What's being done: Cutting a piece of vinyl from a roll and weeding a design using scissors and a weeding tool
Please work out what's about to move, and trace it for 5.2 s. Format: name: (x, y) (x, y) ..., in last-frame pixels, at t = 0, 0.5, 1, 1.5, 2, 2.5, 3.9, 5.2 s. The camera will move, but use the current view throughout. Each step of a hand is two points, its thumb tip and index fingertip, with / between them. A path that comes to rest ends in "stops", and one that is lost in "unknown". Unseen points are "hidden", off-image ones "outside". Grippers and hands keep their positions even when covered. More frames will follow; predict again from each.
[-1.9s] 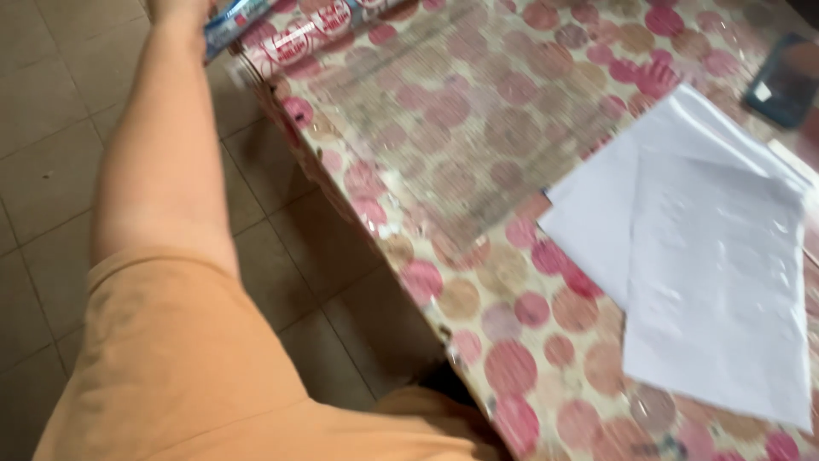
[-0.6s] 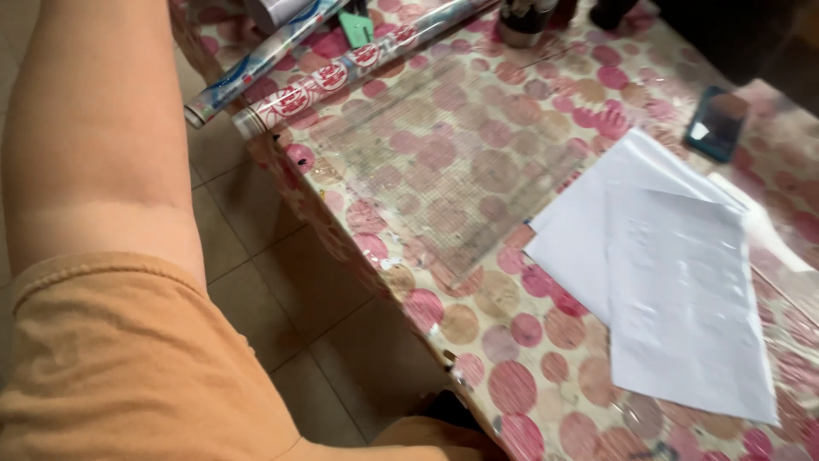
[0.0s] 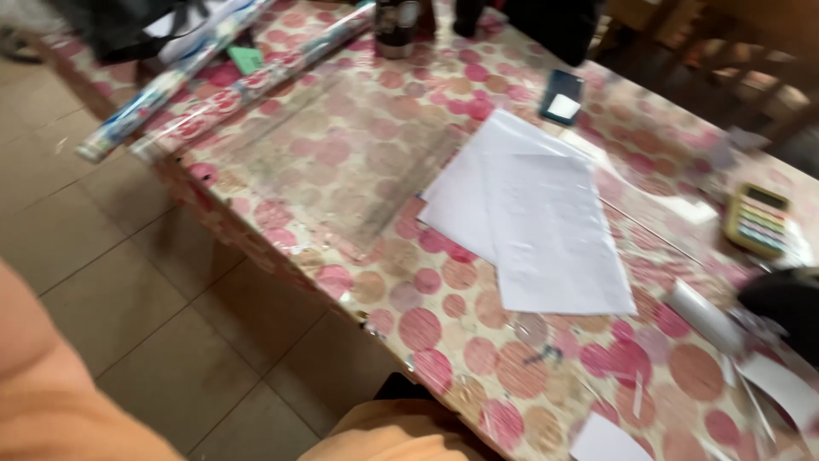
white glossy vinyl roll: hidden (499, 255) (526, 303) (505, 286) (472, 298) (463, 291) (459, 298) (452, 291)
teal-handled scissors: hidden outside outside outside outside outside (508, 374) (521, 323)

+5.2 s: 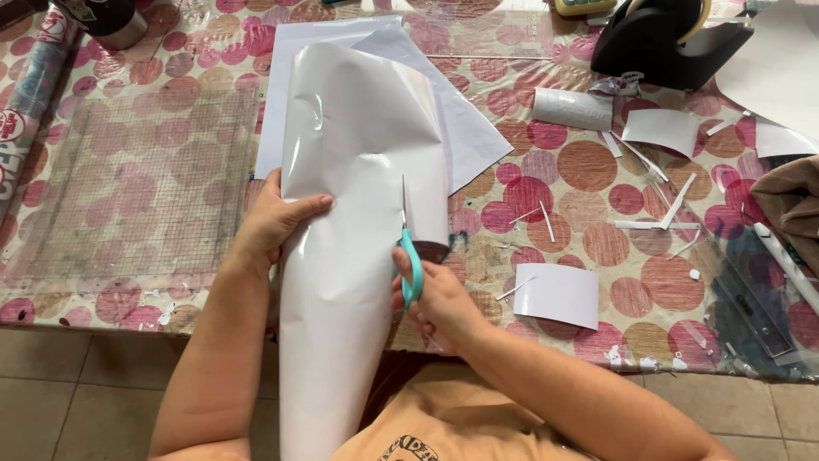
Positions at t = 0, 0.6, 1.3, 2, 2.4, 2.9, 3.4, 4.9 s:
white glossy vinyl roll: (343, 254) (343, 255) (339, 254) (340, 251) (349, 258) (347, 280) (350, 286) hidden
teal-handled scissors: (408, 246) (408, 218) (408, 206) (405, 191) (414, 175) (421, 149) (423, 130) (693, 254)
left hand: (332, 199)/(301, 171) (335, 204)/(304, 179) (333, 212)/(307, 184) (337, 219)/(312, 199) (346, 223)/(322, 204) (354, 224)/(332, 202) (349, 230)/(331, 205) unknown
right hand: (397, 248)/(395, 284) (397, 222)/(398, 257) (397, 210)/(397, 249) (395, 193)/(398, 228) (403, 179)/(407, 213) (411, 154)/(415, 190) (415, 132)/(420, 170) (709, 289)/(721, 281)

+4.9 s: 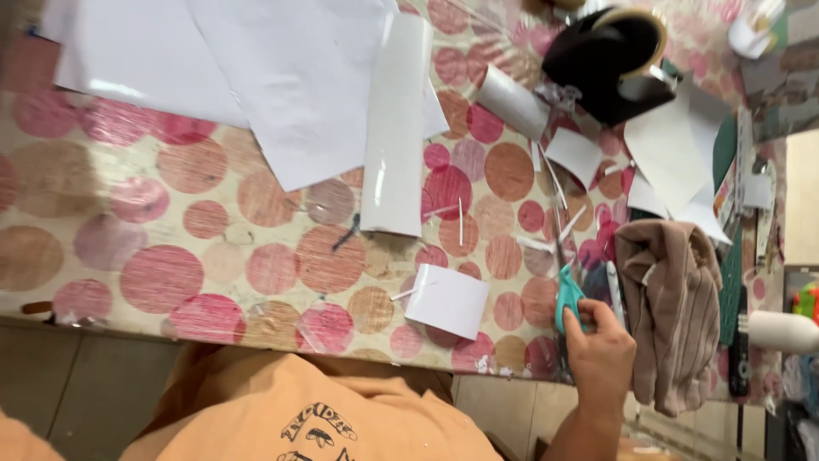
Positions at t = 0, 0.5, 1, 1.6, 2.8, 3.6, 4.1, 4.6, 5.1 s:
teal-handled scissors: (566, 279) (505, 310) (579, 308) (607, 347) (593, 370) (541, 362) (497, 369) stops
small white rectangular card: (447, 301) (446, 306) (483, 309) (491, 339) (496, 314) (486, 277) (481, 273) (480, 277) (485, 289)
right hand: (568, 313)/(577, 306) (459, 321)/(496, 290) (520, 318)/(547, 298) (543, 355)/(568, 331) (525, 358)/(557, 340) (528, 402)/(503, 374) (495, 405)/(465, 407) (489, 402)/(470, 413) (486, 399)/(470, 412)

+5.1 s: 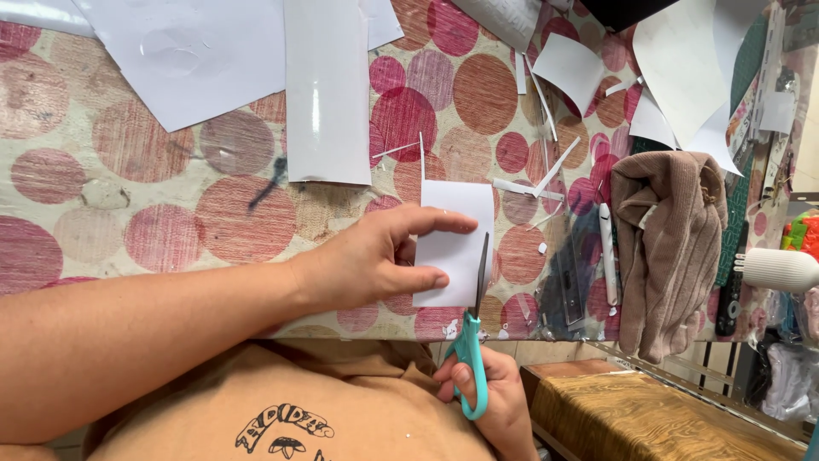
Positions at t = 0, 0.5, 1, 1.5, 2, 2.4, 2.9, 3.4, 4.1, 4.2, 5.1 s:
teal-handled scissors: (470, 330) (473, 333) (483, 330) (487, 326) (488, 322) (491, 320) (492, 318) (496, 306) (600, 264) stops
small white rectangular card: (453, 243) (461, 260) (463, 275) (464, 282) (463, 283) (463, 286) (461, 289) (458, 289) (442, 343) (437, 341) (424, 256)
white glossy vinyl strip: (328, 77) (328, 77) (328, 77) (328, 77) (328, 77) (328, 77) (328, 77) (328, 77) (328, 77) (328, 77) (303, 15)
thin curved white sliver: hidden hidden hidden hidden hidden hidden hidden (483, 217) (466, 229) (476, 225) (634, 161)
left hand: (443, 281)/(473, 230) (451, 299)/(481, 248) (448, 313)/(485, 261) (453, 321)/(483, 262) (451, 323)/(483, 263) (451, 323)/(484, 263) (449, 327)/(484, 268) (447, 328)/(482, 270) (431, 358)/(463, 362) (432, 356)/(466, 354) (357, 202)/(348, 72)
right hand: (455, 367)/(440, 377) (458, 361)/(436, 367) (459, 354)/(444, 362) (464, 352)/(443, 357) (465, 349)/(447, 355) (470, 350)/(450, 357) (469, 349)/(452, 359) (480, 336)/(461, 353) (447, 283)/(451, 242) (459, 253)/(462, 251) (464, 249)/(453, 223)

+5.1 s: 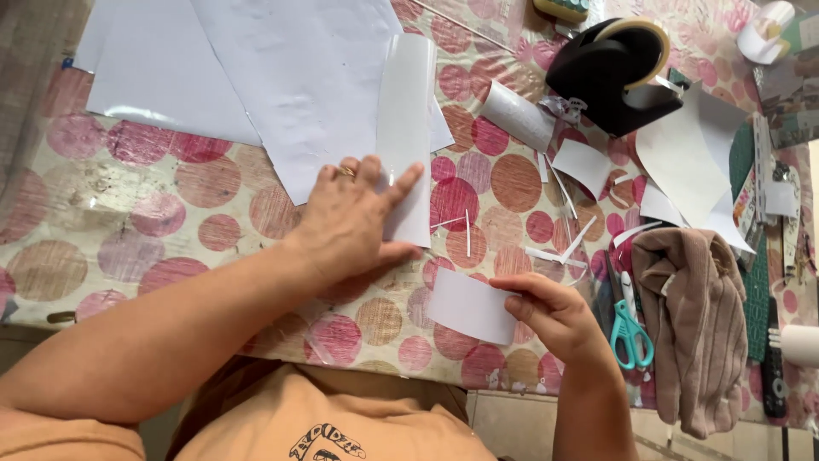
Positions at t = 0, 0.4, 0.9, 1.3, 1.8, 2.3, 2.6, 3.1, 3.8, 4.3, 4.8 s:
teal-handled scissors: (624, 323) (624, 323) (624, 323) (624, 323) (624, 323) (624, 323) (624, 323) (624, 323) (624, 323) (651, 323) (504, 327)
small white rectangular card: (472, 306) (495, 269) (457, 179) (445, 196) (410, 221) (420, 214) (418, 219) (419, 219) (419, 241) (411, 256) (399, 295)
white glossy vinyl strip: (406, 138) (415, 119) (415, 91) (463, 158) (435, 150) (437, 136) (435, 140) (439, 138) (450, 145) (452, 170) (460, 228)
left hand: (422, 260)/(421, 169) (422, 224)/(416, 150) (397, 169)/(413, 143) (393, 223)/(424, 142) (419, 223)/(430, 188) (428, 235)/(420, 125) (431, 230)/(420, 130) (431, 229)/(416, 107) (417, 244)/(450, 161) (414, 259)/(427, 266) (402, 294)/(452, 282)
right hand: (505, 301)/(496, 279) (540, 254)/(539, 233) (514, 176)/(519, 145) (496, 173)/(493, 153) (438, 193)/(452, 160) (434, 198)/(472, 151) (429, 201)/(465, 149) (431, 203)/(469, 146) (639, 329)/(640, 333) (655, 351)/(656, 341) (519, 374)/(523, 363)

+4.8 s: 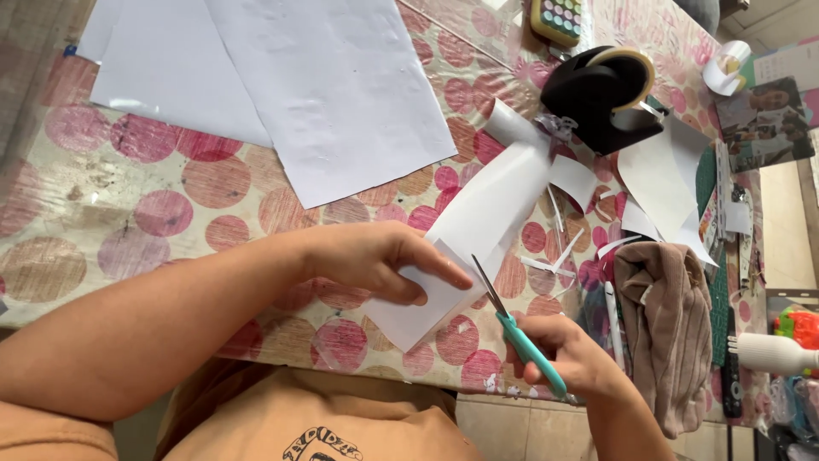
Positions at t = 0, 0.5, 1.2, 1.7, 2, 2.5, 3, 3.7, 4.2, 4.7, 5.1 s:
teal-handled scissors: (512, 329) (506, 328) (495, 326) (483, 320) (581, 299) (632, 317) (610, 315) stops
small white rectangular card: (420, 297) (414, 304) (409, 318) (401, 327) (391, 332) (413, 291) (409, 301) (424, 307) stops
white glossy vinyl strip: (476, 233) (471, 243) (492, 238) (468, 228) (563, 199) stops
small greyish-white vinyl rectangle: hidden hidden hidden hidden (406, 344) (421, 296) (414, 297) (398, 199) (406, 226) stops
left hand: (419, 296)/(469, 286) (415, 305)/(467, 298) (412, 319)/(463, 310) (407, 323)/(458, 317) (396, 331)/(442, 334) (416, 296)/(460, 230) (422, 308)/(474, 208) (420, 188)/(421, 133) (428, 208)/(434, 204) (429, 215)/(440, 208) (428, 215)/(441, 206)
right hand: (530, 374)/(527, 365) (523, 371)/(520, 365) (500, 364)/(516, 359) (483, 359)/(511, 358) (574, 336)/(568, 329) (630, 340)/(638, 343) (455, 304)/(461, 263) (519, 217)/(516, 188) (444, 212)/(460, 185) (452, 209)/(466, 195) (451, 211)/(463, 192)

